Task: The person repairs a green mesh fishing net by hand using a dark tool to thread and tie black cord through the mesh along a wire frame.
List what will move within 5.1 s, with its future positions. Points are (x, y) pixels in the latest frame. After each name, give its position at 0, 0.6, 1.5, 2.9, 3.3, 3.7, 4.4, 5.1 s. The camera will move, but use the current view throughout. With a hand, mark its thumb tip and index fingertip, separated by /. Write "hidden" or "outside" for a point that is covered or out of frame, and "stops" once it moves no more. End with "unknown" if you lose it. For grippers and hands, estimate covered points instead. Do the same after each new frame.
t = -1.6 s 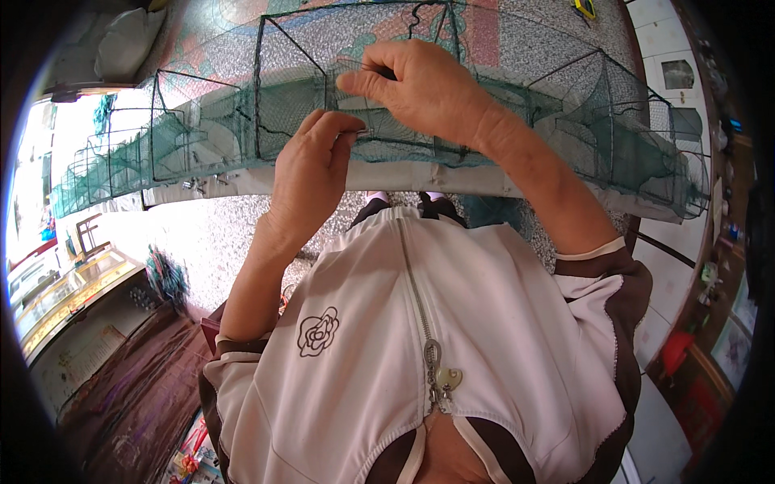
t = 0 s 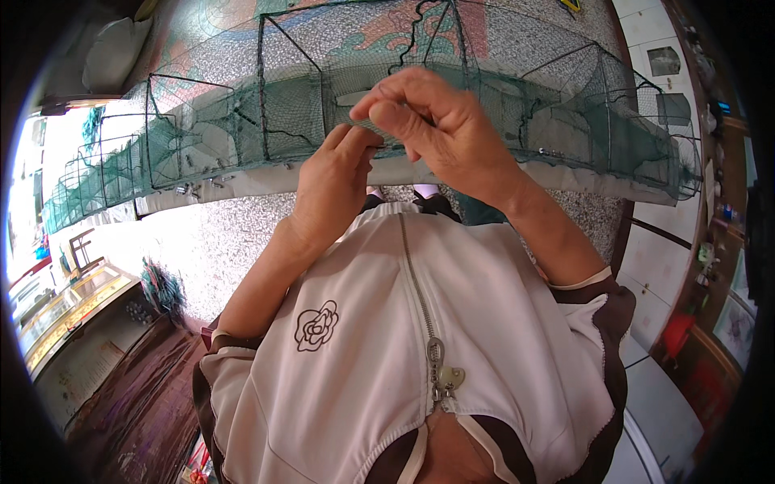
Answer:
dark green netting needle: (424, 117) (461, 94) (345, 195) hidden hidden hidden (426, 152) hidden
left hand: (366, 150)/(376, 139) (375, 149)/(378, 143) (371, 153)/(376, 146) (379, 135)/(376, 138) (380, 139)/(377, 141) (379, 139)/(377, 140) (379, 139)/(376, 141) (381, 149)/(388, 142)
right hand: (380, 111)/(368, 107) outside/(427, 25) (178, 40)/(208, 145) (389, 167)/(407, 165) (393, 166)/(408, 158) (401, 148)/(400, 149) (483, 96)/(478, 102) (321, 242)/(337, 231)

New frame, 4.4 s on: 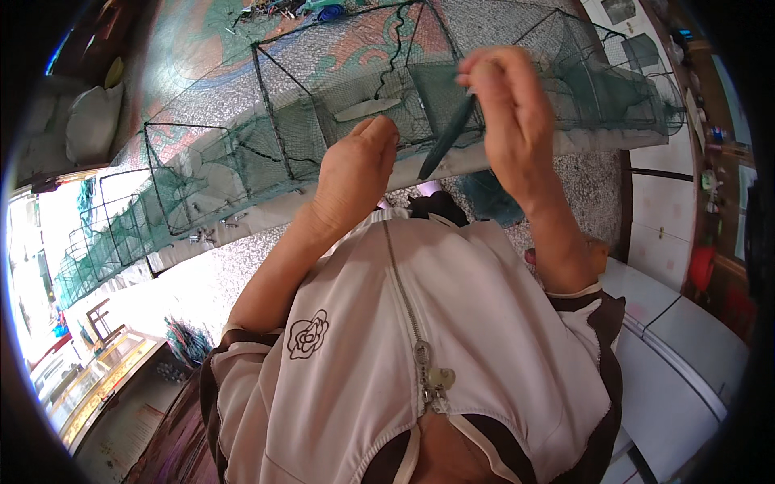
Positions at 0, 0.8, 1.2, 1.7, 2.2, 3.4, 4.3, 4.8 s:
dark green netting needle: (449, 133) hidden hidden (522, 132) hidden hidden hidden hidden
left hand: (392, 138)/(389, 141) (395, 148)/(401, 140) (398, 154)/(403, 144) (393, 157)/(400, 144) (392, 157)/(395, 148) (344, 192)/(353, 187) (347, 197)/(358, 191) (359, 200)/(365, 199)
right hand: (487, 73)/(483, 80) (364, 242)/(377, 229) (322, 289)/(334, 271) (457, 21)/(423, 57) (415, 107)/(396, 112) (416, 104)/(406, 100) (385, 144)/(379, 146) (389, 183)/(382, 172)

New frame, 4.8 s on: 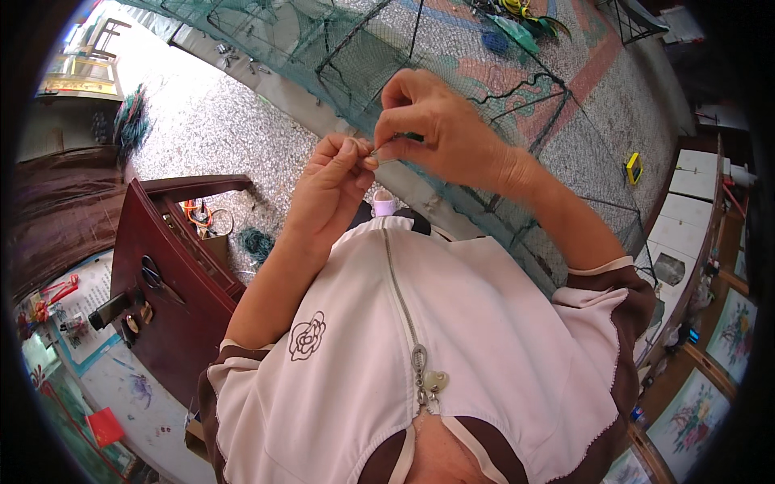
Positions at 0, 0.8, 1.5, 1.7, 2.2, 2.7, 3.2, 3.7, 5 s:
dark green netting needle: hidden (518, 90) hidden hidden hidden hidden (408, 131) (393, 135) (649, 119)
left hand: (347, 143)/(351, 147) (401, 136)/(408, 135) (400, 129)/(409, 125) (412, 143)/(423, 130) (322, 127)/(332, 133) (357, 141)/(366, 146) (366, 143)/(371, 149) (386, 142)/(389, 136) (396, 128)/(398, 113)

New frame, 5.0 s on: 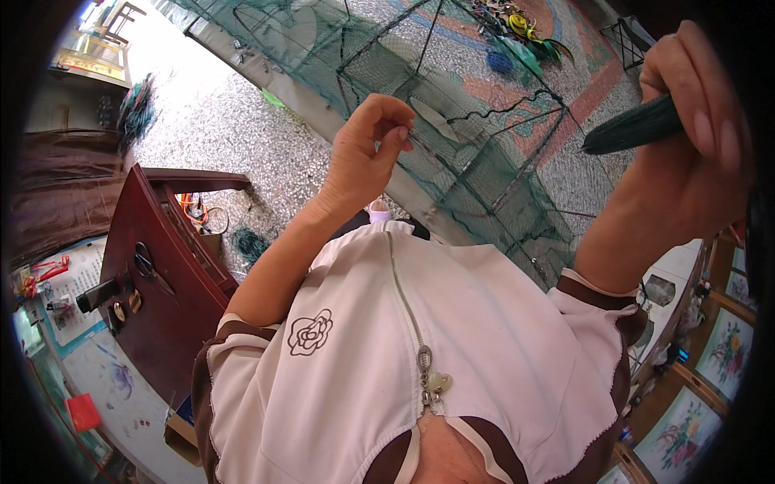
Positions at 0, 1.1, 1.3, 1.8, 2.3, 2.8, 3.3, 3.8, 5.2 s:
dark green netting needle: (639, 125) hidden hidden hidden hidden (415, 142) (443, 117) (517, 58) hidden
left hand: (407, 131)/(411, 117) (410, 133)/(413, 120) (411, 132)/(417, 116) (336, 124)/(346, 129) (375, 143)/(383, 148) (379, 145)/(384, 147) (403, 147)/(410, 139) (397, 132)/(406, 129) (367, 138)/(378, 145)

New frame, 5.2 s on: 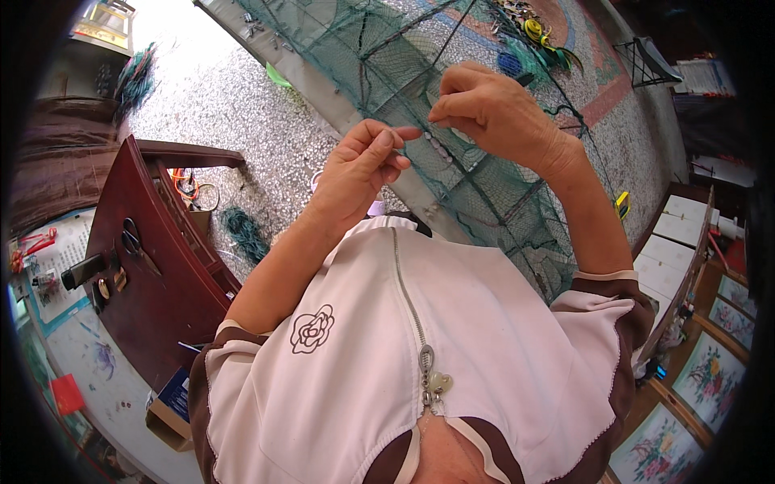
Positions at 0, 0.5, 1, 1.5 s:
dark green netting needle: hidden (434, 126) (482, 115) (570, 104)
left hand: (383, 131)/(394, 139) (381, 132)/(386, 138) (400, 135)/(406, 125) (428, 151)/(425, 138)
right hand: (447, 121)/(444, 115) (416, 142)/(416, 133) (370, 215)/(368, 204) (680, 38)/(638, 32)

